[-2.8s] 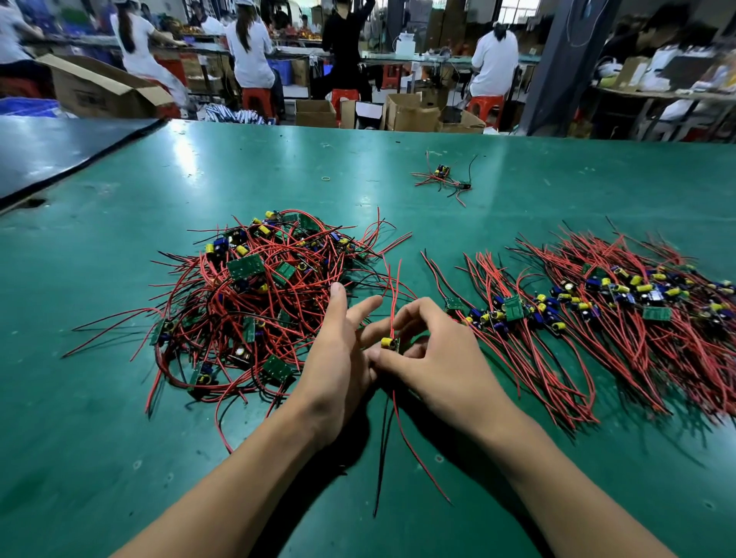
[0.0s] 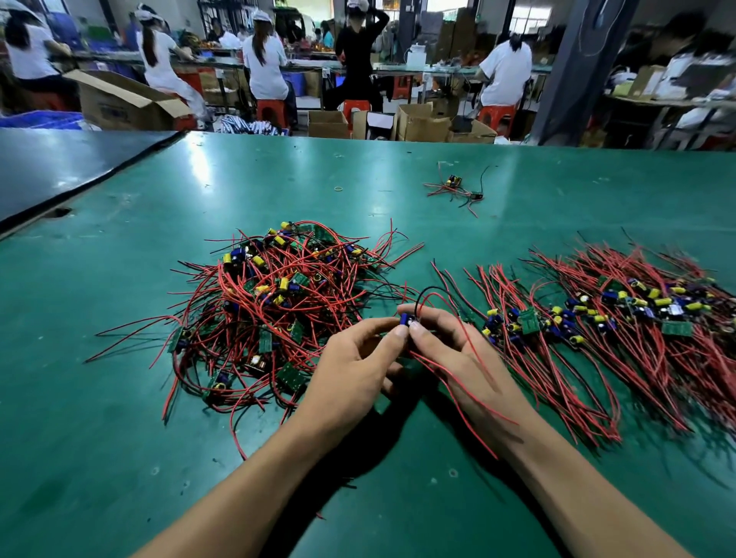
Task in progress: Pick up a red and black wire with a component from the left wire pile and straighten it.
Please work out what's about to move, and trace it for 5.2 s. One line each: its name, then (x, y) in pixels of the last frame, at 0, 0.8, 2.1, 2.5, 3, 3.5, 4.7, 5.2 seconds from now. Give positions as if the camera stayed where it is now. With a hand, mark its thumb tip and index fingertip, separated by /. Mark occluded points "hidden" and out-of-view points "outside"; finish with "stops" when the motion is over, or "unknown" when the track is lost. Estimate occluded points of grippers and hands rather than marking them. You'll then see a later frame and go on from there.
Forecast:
small circuit board with red and black wires: (406, 322) (413, 373) (408, 389) (391, 381) (398, 379) (409, 398) (403, 404) (402, 404)
left hand: (404, 330)/(413, 323) (423, 345)/(430, 360) (437, 361)/(439, 380) (425, 352)/(430, 372) (416, 342)/(424, 354) (430, 360)/(431, 377) stops
right hand: (413, 321)/(401, 311) (432, 305)/(414, 328) (428, 314)/(438, 347) (457, 289)/(445, 328) (413, 318)/(398, 349) (436, 297)/(407, 326) (433, 306)/(411, 333) (453, 292)/(425, 325)

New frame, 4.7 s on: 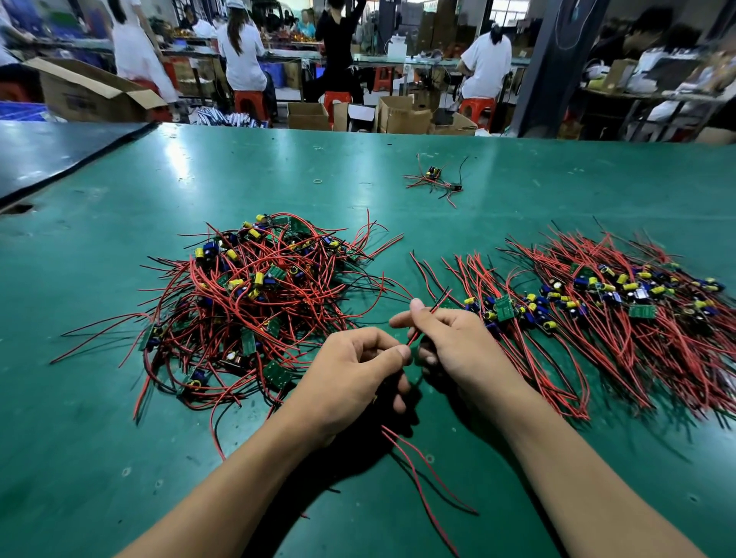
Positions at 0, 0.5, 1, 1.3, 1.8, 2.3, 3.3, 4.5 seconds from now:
small circuit board with red and black wires: (382, 392) (381, 393) (376, 391) (374, 397) (380, 369) (365, 330) (389, 311) (418, 337)
left hand: (406, 349)/(405, 365) (411, 350)/(409, 365) (410, 352)/(410, 367) (416, 361)/(415, 376) (386, 315)/(389, 326) (366, 291)/(381, 305) (403, 323)/(394, 302) (420, 359)/(403, 328)
right hand: (410, 295)/(389, 322) (430, 281)/(402, 314) (436, 272)/(408, 314) (436, 282)/(441, 322) (403, 309)/(388, 330) (399, 347)/(400, 364) (404, 304)/(395, 332) (413, 305)/(419, 314)

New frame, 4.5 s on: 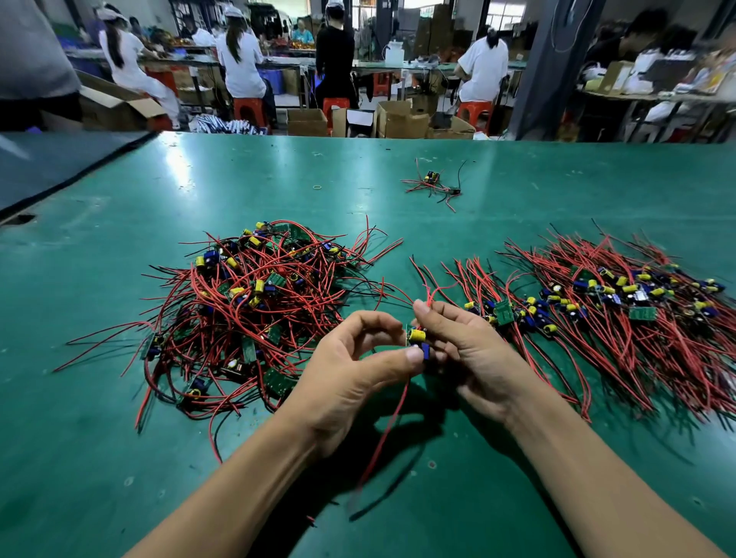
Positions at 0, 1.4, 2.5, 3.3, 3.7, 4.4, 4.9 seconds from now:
small circuit board with red and black wires: (419, 343) (406, 388) (405, 396) (391, 397) (391, 398) (392, 399) (392, 386)
left hand: (420, 365)/(403, 334) (415, 359)/(420, 372) (424, 354)/(439, 363) (413, 356)/(414, 368) (417, 360)/(418, 374) (419, 362)/(421, 377) (407, 341)/(415, 354)
right hand: (412, 312)/(419, 320) (388, 330)/(370, 345) (419, 284)/(409, 331) (433, 282)/(416, 324) (435, 284)/(426, 323) (435, 289)/(430, 313) (474, 265)/(429, 299)

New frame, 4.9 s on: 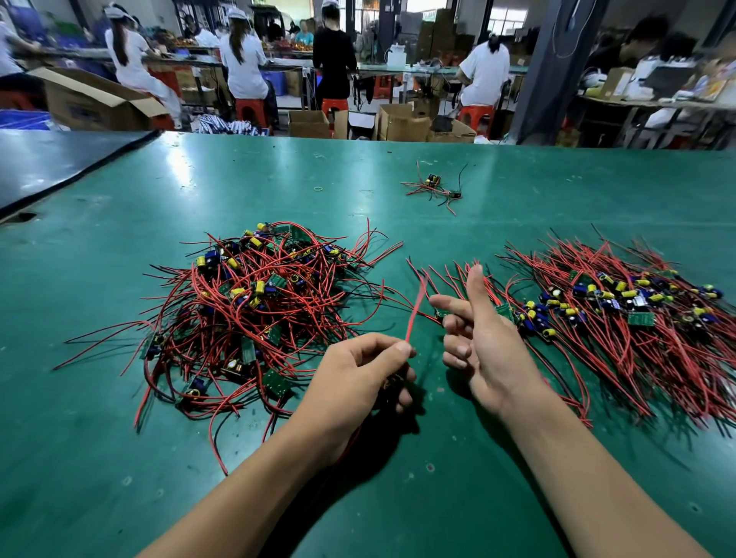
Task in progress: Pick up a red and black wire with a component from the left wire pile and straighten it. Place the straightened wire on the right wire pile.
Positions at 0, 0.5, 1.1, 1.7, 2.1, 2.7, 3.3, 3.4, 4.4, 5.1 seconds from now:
small circuit board with red and black wires: (391, 389) (387, 350) (489, 309) hidden hidden hidden hidden hidden hidden hidden
small circuit board with red and black wires: hidden hidden hidden (240, 298) (242, 301) (256, 310) (415, 312) (444, 289) (397, 383) (392, 391)
left hand: (407, 344)/(415, 357) (345, 293)/(387, 305) (367, 319)/(366, 310) (314, 311)/(271, 274) (326, 322)/(317, 321) (353, 319)/(354, 334) (405, 343)/(411, 365) (398, 348)/(407, 363) (416, 358)/(428, 371) (408, 361)/(420, 371)
right hand: (474, 269)/(429, 302) (368, 356)/(391, 339) (459, 306)/(464, 292) (391, 353)/(392, 354) (393, 353)/(393, 354) (392, 351)/(392, 350) (420, 297)/(422, 301) (459, 277)/(445, 291) (406, 308)/(401, 341) (412, 310)/(401, 334)

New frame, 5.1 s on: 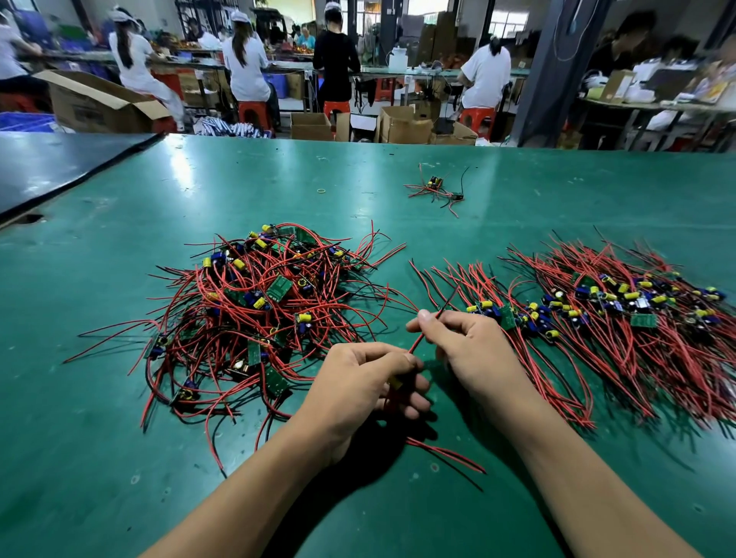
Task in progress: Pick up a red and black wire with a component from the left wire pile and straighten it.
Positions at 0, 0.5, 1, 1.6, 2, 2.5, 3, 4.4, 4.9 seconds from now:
small circuit board with red and black wires: (398, 391) (392, 392) (392, 393) (390, 398) (378, 408) (375, 411) (373, 413) (379, 398) (353, 359)
left hand: (413, 362)/(426, 371) (409, 351)/(421, 362) (412, 357)/(420, 366) (416, 361)/(422, 366) (408, 348)/(416, 364) (411, 351)/(415, 360) (409, 352)/(415, 364) (397, 331)/(402, 333) (344, 294)/(349, 295)
right hand: (417, 312)/(406, 336) (401, 309)/(386, 336) (402, 312)/(383, 345) (442, 288)/(403, 321) (391, 311)/(367, 351) (436, 288)/(388, 298) (399, 305)/(369, 329) (406, 319)/(389, 343) (358, 403)/(360, 391)

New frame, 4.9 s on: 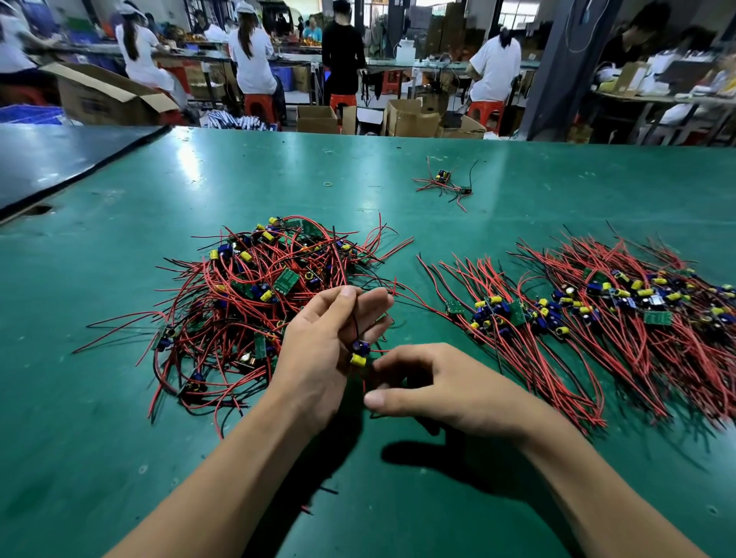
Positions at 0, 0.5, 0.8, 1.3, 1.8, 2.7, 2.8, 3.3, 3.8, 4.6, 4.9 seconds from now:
small circuit board with red and black wires: (360, 353) (391, 340) (384, 321) (384, 295) (424, 296) (425, 346) (417, 355) (410, 369) (409, 371) (414, 377) (402, 381)
left hand: (352, 287)/(357, 288) (402, 318)/(404, 327) (388, 312)/(390, 313) (387, 301)/(387, 293) (412, 327)/(416, 300) (430, 346)/(439, 348) (425, 337)/(435, 347) (421, 348)/(437, 366) (418, 349)/(428, 364) (417, 355)/(421, 364) (410, 356)/(406, 368)
right hand: (366, 397)/(367, 385) (386, 357)/(387, 356) (404, 328)/(410, 321) (403, 309)/(385, 307) (434, 293)/(418, 300) (411, 315)/(419, 319) (407, 320)/(416, 327) (398, 312)/(366, 326) (406, 309)/(386, 319) (396, 314)/(377, 343) (394, 326)/(400, 366)

